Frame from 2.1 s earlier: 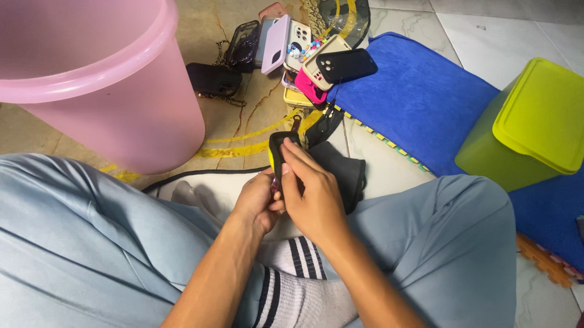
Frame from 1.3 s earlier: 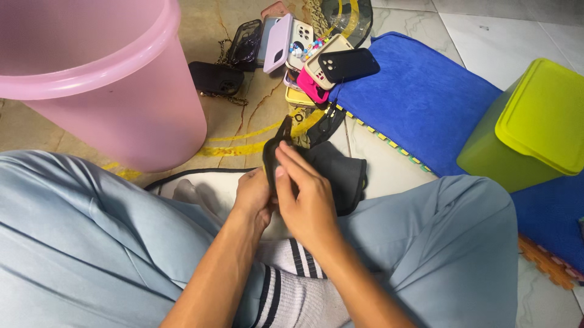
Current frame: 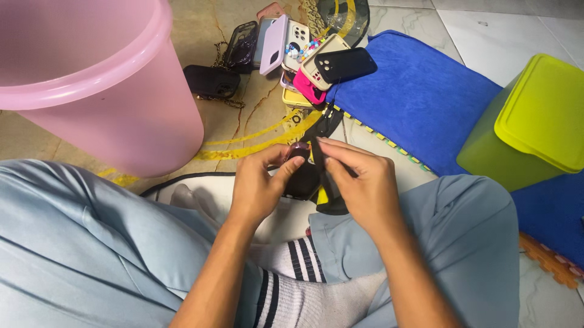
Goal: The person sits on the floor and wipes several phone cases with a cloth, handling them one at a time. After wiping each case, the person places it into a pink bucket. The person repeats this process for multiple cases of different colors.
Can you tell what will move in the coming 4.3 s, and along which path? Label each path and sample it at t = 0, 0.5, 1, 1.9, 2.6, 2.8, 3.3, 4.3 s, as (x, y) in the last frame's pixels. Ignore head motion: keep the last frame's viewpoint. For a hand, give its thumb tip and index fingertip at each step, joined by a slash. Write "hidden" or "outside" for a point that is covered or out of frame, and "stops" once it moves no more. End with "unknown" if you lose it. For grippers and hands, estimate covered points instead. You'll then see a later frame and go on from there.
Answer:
pink phone case with black lining: (300, 170) (295, 168) (296, 172) (294, 156) (292, 167) (292, 173) (300, 175) (294, 175)
dark gray and yellow cloth: (327, 182) (315, 180) (317, 183) (328, 183) (317, 188) (317, 184) (322, 185) (314, 191)
left hand: (302, 161)/(297, 156) (297, 161)/(293, 151) (300, 165)/(297, 156) (293, 156)/(290, 150) (295, 167)/(287, 164) (300, 169)/(295, 162) (296, 168)/(291, 157) (292, 168)/(285, 157)
right hand: (330, 161)/(324, 140) (322, 160)/(318, 142) (318, 161)/(316, 145) (343, 148)/(338, 137) (318, 170)/(314, 163) (316, 161)/(314, 146) (327, 160)/(326, 141) (317, 163)/(312, 146)

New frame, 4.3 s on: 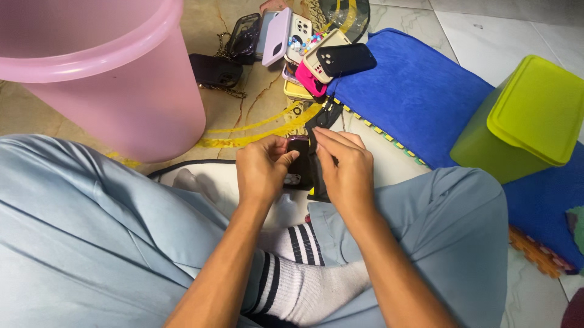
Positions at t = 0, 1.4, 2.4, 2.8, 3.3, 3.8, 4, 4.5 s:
pink phone case with black lining: (298, 162) (282, 151) (309, 149) (299, 141) (292, 137) (281, 133) (291, 138) (293, 136)
dark gray and yellow cloth: (318, 176) (332, 165) (337, 158) (341, 164) (337, 159) (331, 159) (338, 157) (333, 158)
left hand: (297, 155)/(290, 145) (287, 156)/(270, 164) (294, 149)/(304, 145) (280, 143)/(292, 137) (276, 142)/(286, 134) (266, 134)/(275, 127) (277, 138)/(286, 133) (271, 136)/(286, 129)
right hand: (323, 149)/(318, 133) (288, 181)/(285, 171) (309, 147)/(314, 131) (296, 159)/(295, 141) (288, 169)/(286, 144) (292, 178)/(277, 154) (300, 157)/(288, 129) (294, 169)/(280, 150)

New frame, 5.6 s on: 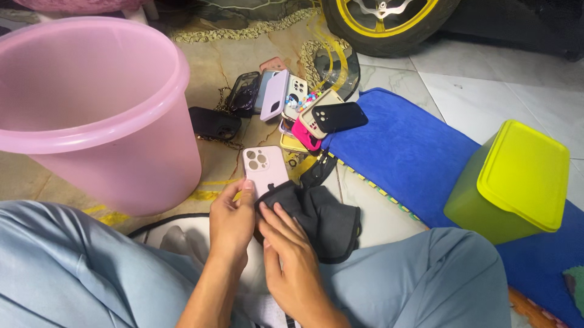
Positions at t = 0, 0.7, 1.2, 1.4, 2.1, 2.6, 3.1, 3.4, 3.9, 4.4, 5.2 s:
pink phone case with black lining: (269, 185) (269, 195) (274, 205) (273, 205) (259, 190) (286, 209) (286, 222) (286, 218) (283, 216) (282, 209) (275, 191)
dark gray and yellow cloth: (319, 217) (324, 218) (325, 219) (328, 217) (315, 217) (336, 211) (335, 210) (336, 209) (335, 214) (335, 211) (337, 217)
left hand: (251, 184)/(258, 181) (250, 186)/(260, 185) (257, 191)/(269, 192) (255, 191)/(267, 192) (244, 188)/(247, 189) (277, 198)/(286, 201) (280, 204)/(284, 208) (276, 201)/(278, 206) (272, 198)/(277, 201) (268, 191)/(274, 195) (259, 183)/(269, 181)
right hand: (271, 241)/(261, 219) (279, 233)/(273, 210) (286, 233)/(279, 206) (283, 216)/(283, 187) (267, 236)/(256, 209) (299, 193)/(296, 172) (293, 198)/(286, 175) (292, 200)/(286, 177) (296, 196)/(291, 175) (299, 200)/(294, 177) (297, 200)/(285, 185)

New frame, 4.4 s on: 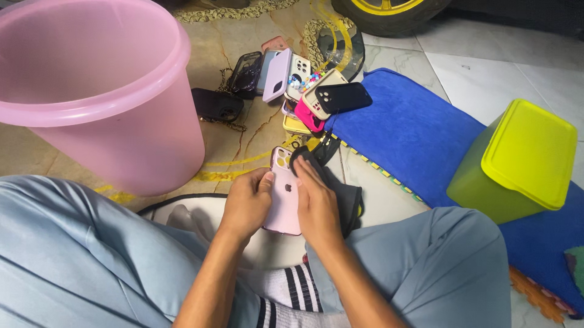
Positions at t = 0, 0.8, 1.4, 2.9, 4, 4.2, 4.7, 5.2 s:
pink phone case with black lining: (286, 192) (278, 175) (285, 176) (292, 186) (277, 185) stops
dark gray and yellow cloth: (339, 194) (340, 200) (331, 195) (325, 196) (323, 194) (323, 199) (328, 199) (326, 194)
left hand: (272, 175)/(277, 179) (262, 167)/(272, 165) (278, 176)/(281, 170) (280, 188)/(284, 177) (269, 189)/(267, 179) (261, 187)/(257, 177) (262, 189)/(257, 179) (269, 196)/(274, 188)
right hand: (302, 183)/(297, 161) (301, 183)/(288, 168) (290, 198)/(284, 180) (300, 230)/(287, 204) (286, 205)/(277, 175) (283, 237)/(275, 206) (287, 220)/(284, 192) (285, 207)/(276, 178)

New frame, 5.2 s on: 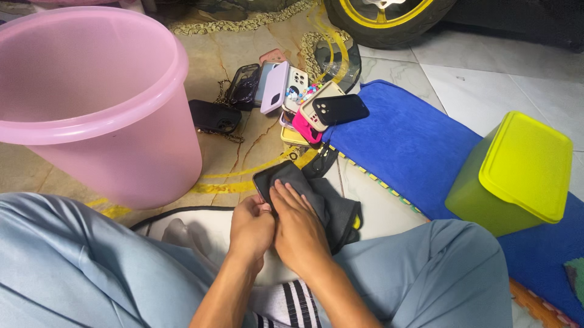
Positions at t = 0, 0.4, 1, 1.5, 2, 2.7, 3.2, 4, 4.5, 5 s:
pink phone case with black lining: (273, 194) (275, 196) (276, 193) (280, 196) (290, 203) (292, 224) (281, 226) (276, 202) (270, 195) (272, 187)
left hand: (266, 207)/(271, 198) (261, 205)/(266, 197) (261, 198)/(263, 189) (274, 190)/(283, 200) (289, 193)/(289, 208) (286, 193)/(285, 210) (274, 193)/(270, 207) (272, 178)/(275, 189) (256, 179)/(261, 193) (251, 170)/(261, 171)
right hand: (282, 218)/(273, 189) (292, 263)/(277, 238) (289, 237)/(297, 216) (289, 224)/(285, 202) (306, 200)/(299, 188) (299, 205)/(294, 192) (290, 214)/(283, 203) (285, 201)/(280, 182) (275, 213)/(272, 204) (282, 217)/(281, 196)

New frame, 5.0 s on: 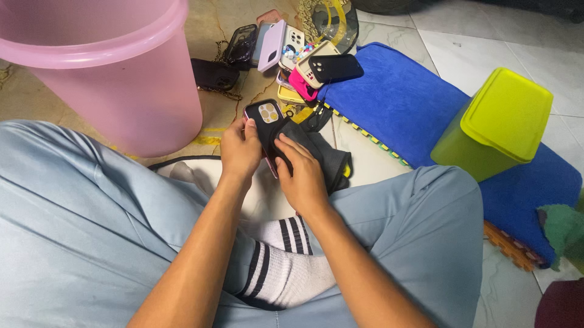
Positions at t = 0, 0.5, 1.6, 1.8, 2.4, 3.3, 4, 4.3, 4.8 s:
pink phone case with black lining: (270, 137) (287, 129) (267, 129) (269, 123) (262, 130) (268, 123) (271, 130) (265, 120) (281, 142)
dark gray and yellow cloth: (317, 157) (311, 154) (320, 139) (335, 147) (323, 140) (319, 134) (325, 140) (318, 141) (334, 144)
left hand: (252, 120)/(260, 122) (263, 106)/(272, 110) (263, 93)/(274, 101) (262, 92)/(274, 97) (256, 98)/(268, 108) (250, 96)/(271, 106) (258, 104)/(266, 113) (254, 100)/(263, 107) (267, 111)/(273, 124)
right hand: (280, 160)/(279, 142) (322, 126)/(320, 119) (279, 132)/(279, 112) (290, 116)/(292, 99) (283, 141)/(276, 126) (284, 145)/(271, 128) (288, 133)/(278, 117) (286, 149)/(275, 134) (296, 122)/(290, 109)

